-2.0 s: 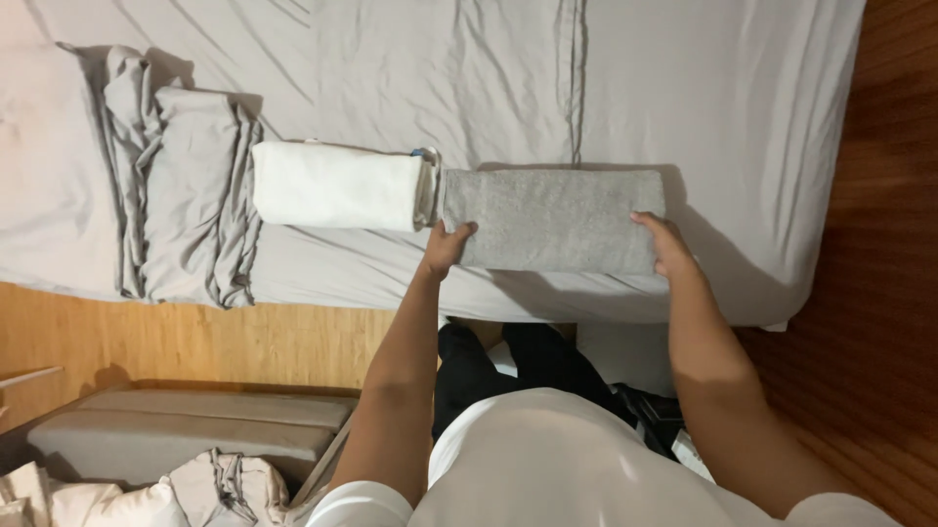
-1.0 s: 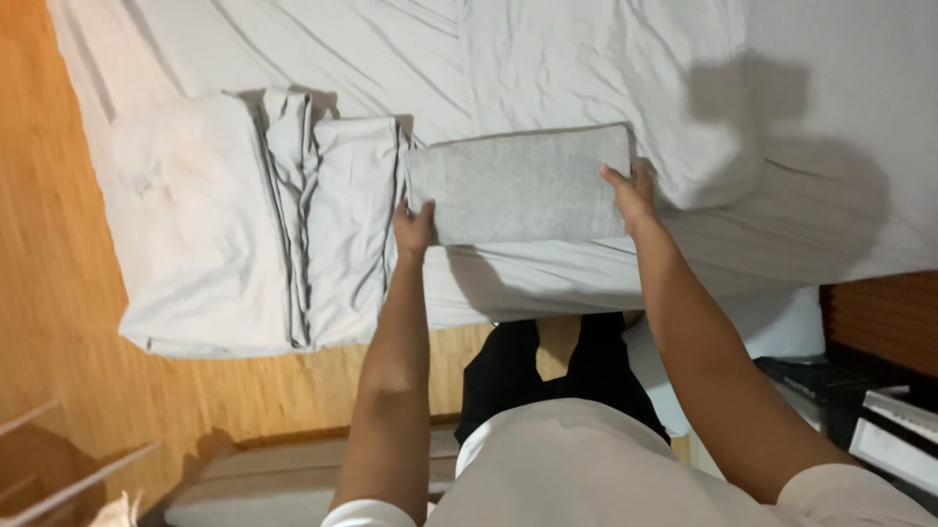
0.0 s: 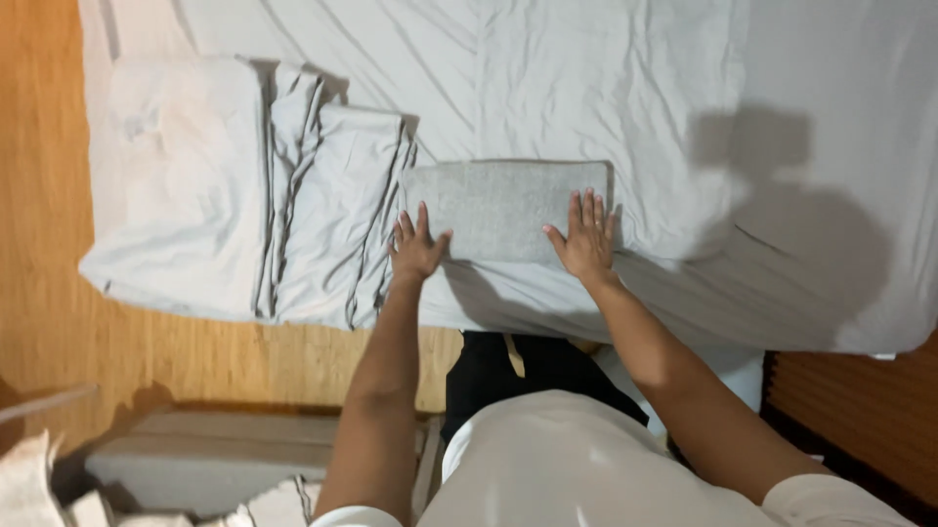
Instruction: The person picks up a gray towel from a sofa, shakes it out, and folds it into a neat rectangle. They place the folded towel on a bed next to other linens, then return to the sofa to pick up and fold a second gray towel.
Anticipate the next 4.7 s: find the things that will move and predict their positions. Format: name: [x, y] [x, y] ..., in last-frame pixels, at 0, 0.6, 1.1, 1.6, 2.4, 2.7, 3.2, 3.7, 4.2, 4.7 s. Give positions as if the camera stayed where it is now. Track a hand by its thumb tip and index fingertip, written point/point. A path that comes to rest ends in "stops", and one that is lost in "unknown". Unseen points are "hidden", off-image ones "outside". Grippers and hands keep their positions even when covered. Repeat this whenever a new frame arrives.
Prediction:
left hand: [451, 233]/[422, 205] [503, 258]/[506, 247] [335, 379]/[333, 368] outside outside outside outside outside outside outside
right hand: [545, 227]/[574, 195] [510, 248]/[505, 233] [341, 372]/[328, 363] outside outside outside outside outside outside outside

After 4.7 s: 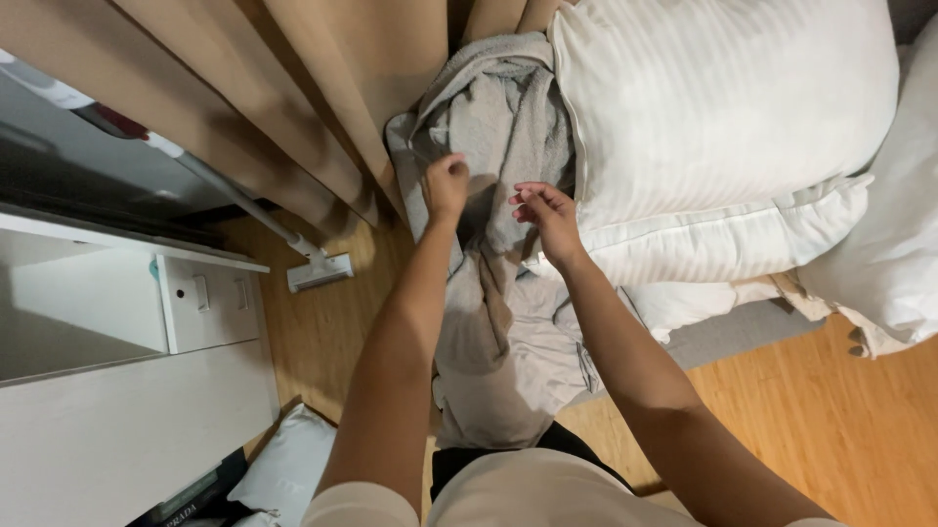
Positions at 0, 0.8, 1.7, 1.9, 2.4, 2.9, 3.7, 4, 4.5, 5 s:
loose gray terry towel: [498, 124] [502, 179] [465, 357] [479, 386] [551, 451] [593, 492] [635, 490] outside outside outside
left hand: [461, 164]/[464, 156] [512, 281]/[510, 274] [471, 391]/[482, 377] [461, 440]/[487, 408] [546, 483]/[546, 435] [602, 514]/[609, 497] [623, 512]/[636, 490] outside/[715, 490] outside outside
right hand: [524, 192]/[517, 187] [514, 237]/[516, 235] [509, 352]/[526, 311] [514, 377]/[524, 359] [569, 485]/[581, 466] [627, 480]/[620, 454] [676, 502]/[677, 491] outside outside outside

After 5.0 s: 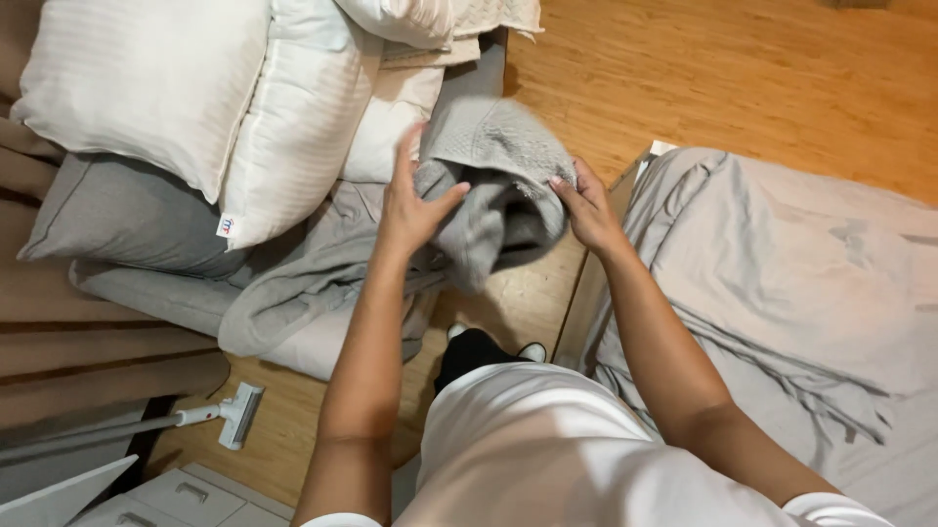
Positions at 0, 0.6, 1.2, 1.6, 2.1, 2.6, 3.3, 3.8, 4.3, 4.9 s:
loose gray terry towel: [495, 183] [514, 116] [445, 114] [456, 98] [464, 114] [435, 138] [465, 167] [459, 109] [448, 148] [378, 217]
left hand: [471, 174]/[418, 109] [484, 106]/[471, 95] [395, 42]/[403, 82] [426, 54]/[446, 87] [416, 104]/[416, 96] [423, 161]/[423, 178] [442, 170]/[440, 178] [436, 206]/[418, 208] [421, 159]/[347, 128] [355, 226]/[316, 212]
right hand: [556, 178]/[549, 159] [563, 92]/[554, 53] [459, 69]/[446, 39] [435, 70]/[411, 53] [455, 93]/[414, 65] [406, 69]/[394, 64] [462, 170]/[418, 124] outside [426, 111]/[427, 95] [404, 232]/[361, 197]

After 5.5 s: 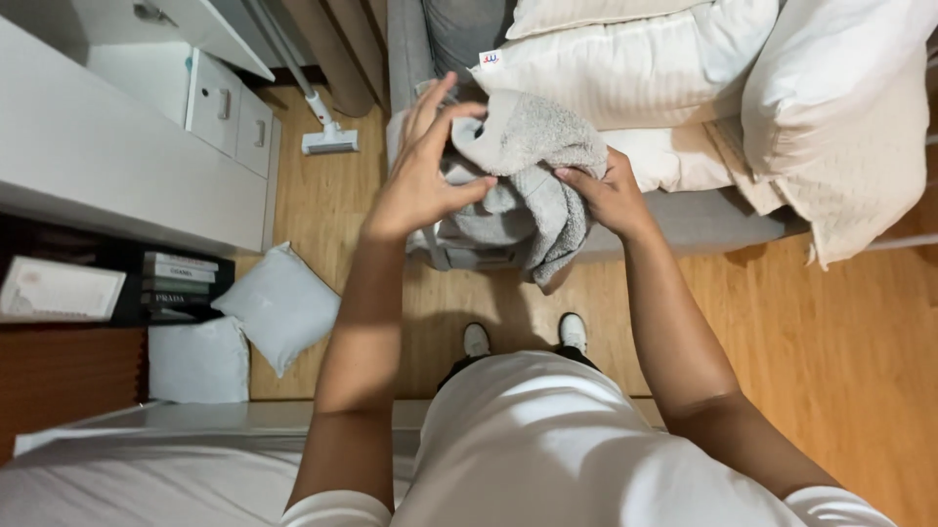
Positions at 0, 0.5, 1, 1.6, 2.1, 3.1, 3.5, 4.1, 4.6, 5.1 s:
loose gray terry towel: [531, 173] [619, 214] [614, 217] [486, 267] [437, 283] [646, 288] [660, 296] [675, 244] [541, 310] outside
left hand: [495, 185]/[486, 117] [631, 214]/[649, 126] [585, 204]/[618, 138] [467, 271]/[479, 248] [434, 293]/[374, 241] [631, 325]/[654, 310] [683, 302]/[693, 273] [678, 295]/[600, 246] [479, 371]/[462, 361] outside
right hand: [558, 174]/[557, 152] [615, 196]/[606, 169] [609, 224]/[596, 142] [515, 274]/[480, 216] [449, 299]/[443, 245] [669, 312]/[639, 218] [663, 287]/[654, 266] [730, 232]/[737, 209] [562, 272]/[566, 250] [366, 478]/[360, 449]

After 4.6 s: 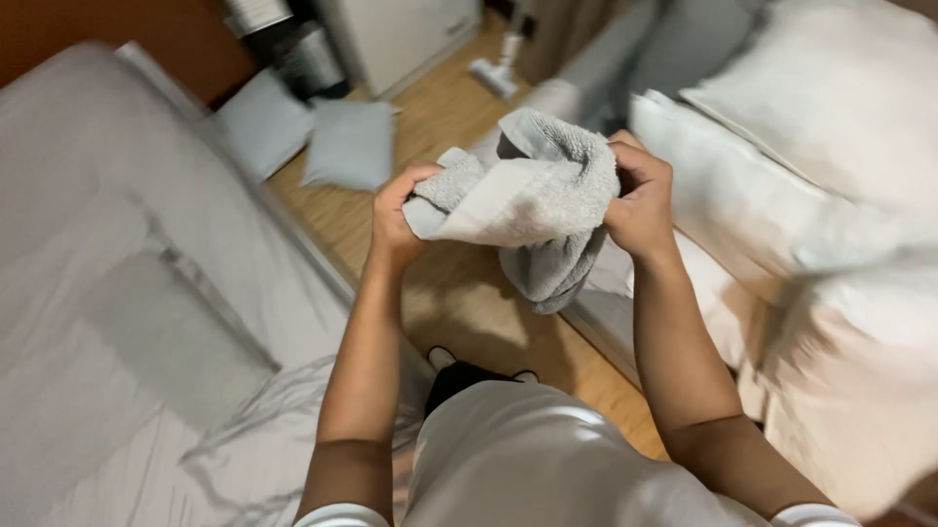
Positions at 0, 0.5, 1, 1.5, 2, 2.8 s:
loose gray terry towel: [528, 198] [279, 195] [152, 271] [52, 344] [212, 225] [411, 160]
left hand: [449, 201]/[447, 178] [189, 229]/[173, 227] [102, 309]/[74, 305] [12, 409]/outside [180, 295]/[143, 293] [292, 192]/[306, 219]
right hand: [566, 181]/[583, 172] [319, 175]/[333, 159] [166, 241]/[176, 231] [52, 301]/[62, 289] [222, 155]/[208, 127] [401, 72]/[374, 52]

